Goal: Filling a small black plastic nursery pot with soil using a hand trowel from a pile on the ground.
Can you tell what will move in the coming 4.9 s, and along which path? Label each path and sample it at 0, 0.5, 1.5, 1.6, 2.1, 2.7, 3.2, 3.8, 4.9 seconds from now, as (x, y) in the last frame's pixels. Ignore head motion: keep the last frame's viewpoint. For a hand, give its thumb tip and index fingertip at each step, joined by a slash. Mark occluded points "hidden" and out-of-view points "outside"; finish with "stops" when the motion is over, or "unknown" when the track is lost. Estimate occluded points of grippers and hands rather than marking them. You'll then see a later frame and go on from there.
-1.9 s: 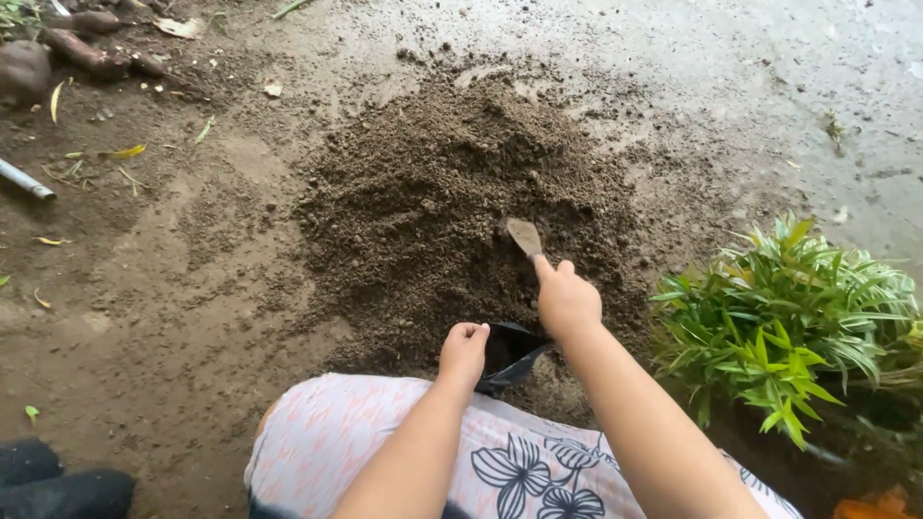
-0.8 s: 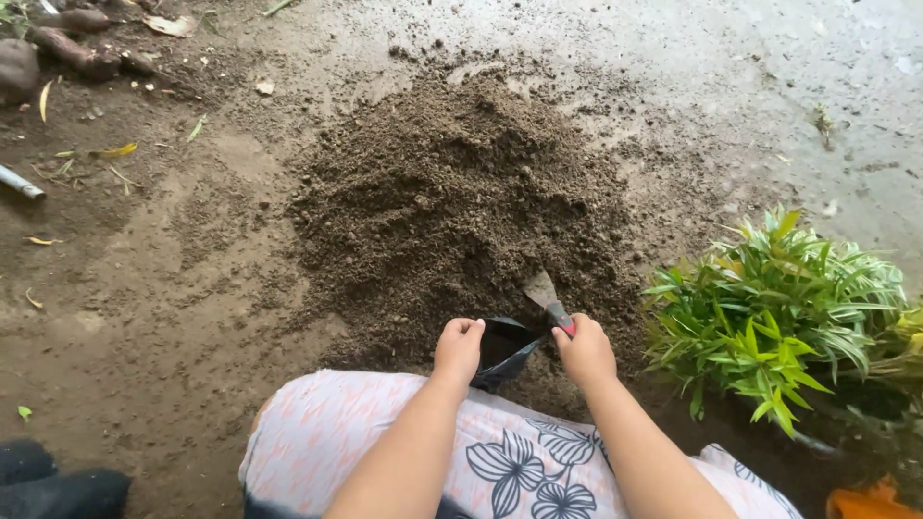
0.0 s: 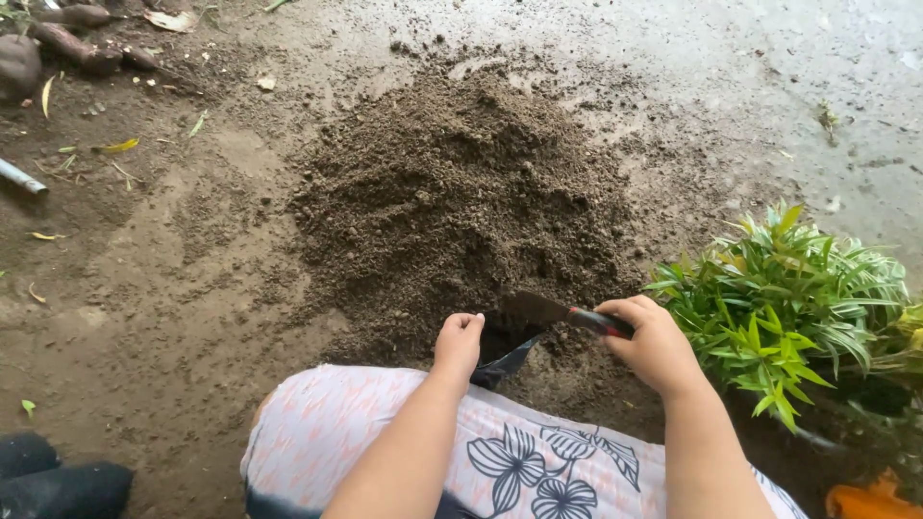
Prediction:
hand trowel with red and black handle: (568, 314) (518, 269) (540, 305) (544, 304) (568, 316) (559, 296) (538, 309) (548, 303) (588, 319)
right hand: (604, 346)/(597, 313) (534, 309)/(531, 282) (551, 329)/(555, 310) (556, 327)/(557, 307) (602, 349)/(592, 313) (560, 332)/(569, 303) (543, 328)/(545, 312) (564, 320)/(565, 306) (601, 340)/(605, 322)

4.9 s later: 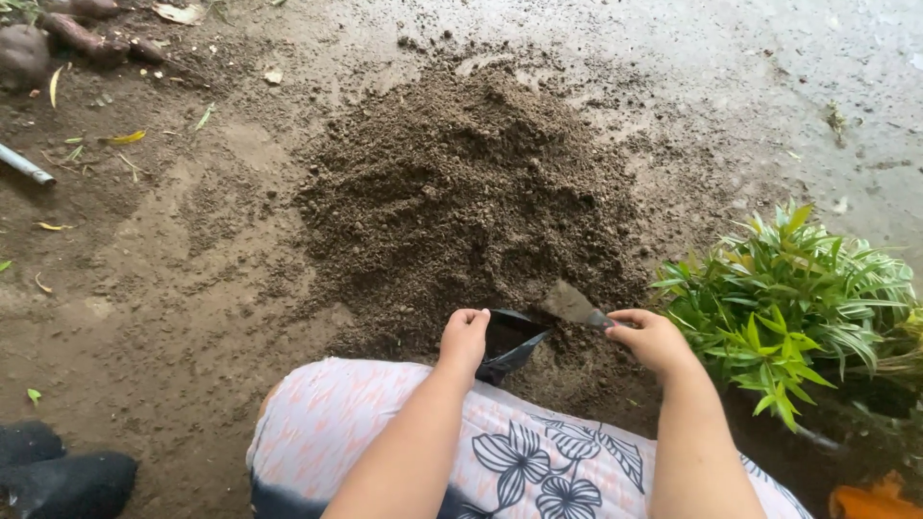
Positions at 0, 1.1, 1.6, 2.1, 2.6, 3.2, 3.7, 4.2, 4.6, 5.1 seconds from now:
hand trowel with red and black handle: (594, 317) (568, 313) (573, 307) (576, 335) (563, 298) (551, 291) (527, 295) (569, 309) (535, 319) (543, 303)
left hand: (485, 312)/(485, 320) (485, 317)/(486, 324) (486, 314)/(485, 320) (488, 311)/(488, 317) (490, 314)/(487, 321) (501, 323)/(497, 330) (482, 310)/(478, 315) (491, 321)/(481, 322) (491, 323)/(481, 322) (498, 317)/(480, 308)
right hand: (607, 338)/(611, 321) (583, 330)/(585, 319) (591, 328)/(591, 313) (605, 381)/(603, 343) (548, 338)/(565, 339) (541, 333)/(555, 331) (528, 354)/(537, 338) (569, 350)/(585, 332) (542, 349)/(547, 336) (551, 327)/(556, 317)

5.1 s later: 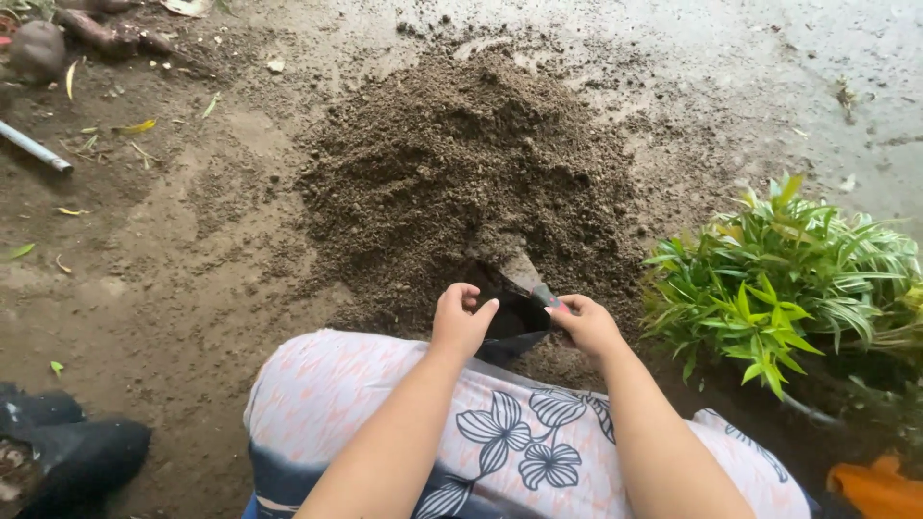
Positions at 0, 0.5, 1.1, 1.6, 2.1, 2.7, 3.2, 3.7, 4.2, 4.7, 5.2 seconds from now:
hand trowel with red and black handle: (538, 290) (572, 304) (599, 298) (594, 269) (568, 286) (566, 288) (580, 320) (514, 293) (549, 268) (550, 297) (550, 281)
left hand: (493, 302)/(477, 294) (489, 358)/(483, 341) (498, 356)/(500, 331) (506, 371)/(507, 361) (493, 337)/(498, 330) (492, 338)/(491, 312) stops
right hand: (545, 312)/(552, 304) (594, 346)/(600, 315) (604, 327)/(615, 308) (596, 297)/(611, 285) (564, 313)/(576, 298) (583, 309)/(585, 292) (619, 350)/(614, 317) (534, 317)/(534, 296) (560, 300)/(564, 278) (550, 323)/(565, 307) (560, 314)/(563, 289)

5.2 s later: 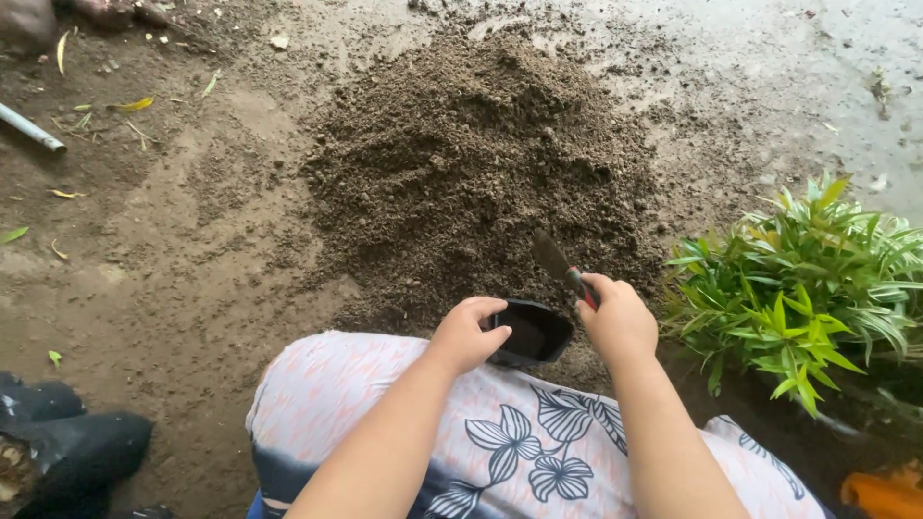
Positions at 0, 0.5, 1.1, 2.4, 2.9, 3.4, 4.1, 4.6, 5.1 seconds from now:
hand trowel with red and black handle: (570, 274) (555, 290) (561, 285) (585, 270) (561, 277) (577, 279) (609, 269) (555, 246) (530, 233)
right hand: (578, 309)/(583, 282) (558, 315)/(566, 297) (569, 306)/(572, 293) (591, 308)/(595, 281) (579, 299)/(580, 282) (608, 304)/(601, 283) (649, 310)/(648, 276) (566, 266)/(565, 247) (546, 258)/(542, 236)

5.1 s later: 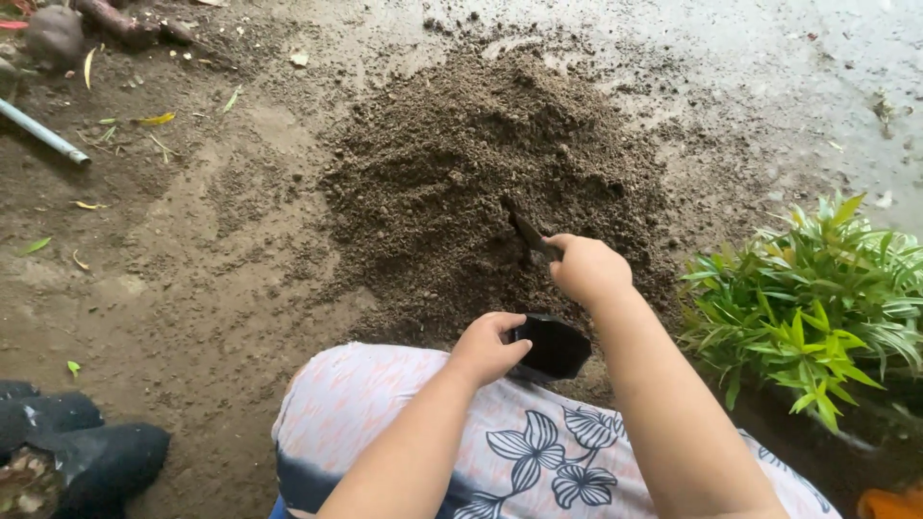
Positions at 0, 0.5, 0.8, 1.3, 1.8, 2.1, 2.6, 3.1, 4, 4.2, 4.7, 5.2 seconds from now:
hand trowel with red and black handle: (539, 242) (554, 258) (573, 259) (596, 278) (581, 301) (596, 301) (619, 334) (565, 295) (583, 292) (580, 293) (597, 286) (620, 336)
right hand: (556, 267)/(551, 245) (565, 289)/(565, 262) (573, 291)/(577, 264) (605, 297)/(608, 280) (591, 311)/(593, 302) (612, 314)/(609, 300) (664, 368)/(647, 333) (578, 325)/(582, 299) (596, 309)/(597, 298) (587, 310)/(591, 297) (615, 304)/(612, 288) (666, 362)/(650, 330)

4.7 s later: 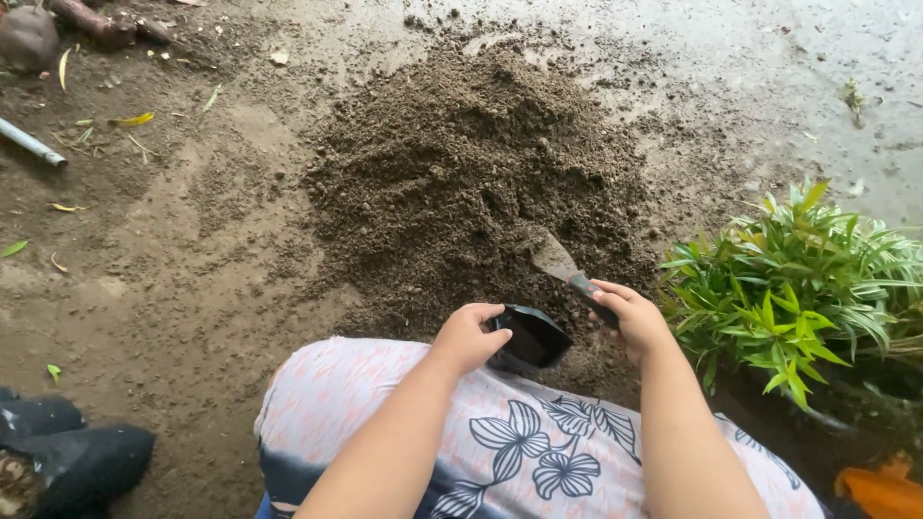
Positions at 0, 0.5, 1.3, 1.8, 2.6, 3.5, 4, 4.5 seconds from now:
hand trowel with red and black handle: (578, 280) (601, 327) (569, 295) (549, 286) (593, 319) (531, 185) (560, 254) (552, 289)
right hand: (596, 296)/(593, 282) (645, 351)/(629, 321) (585, 310)/(586, 298) (561, 296)/(562, 288) (634, 343)/(620, 315) (543, 218)/(549, 194) (571, 272)/(571, 258) (571, 298)/(567, 293)

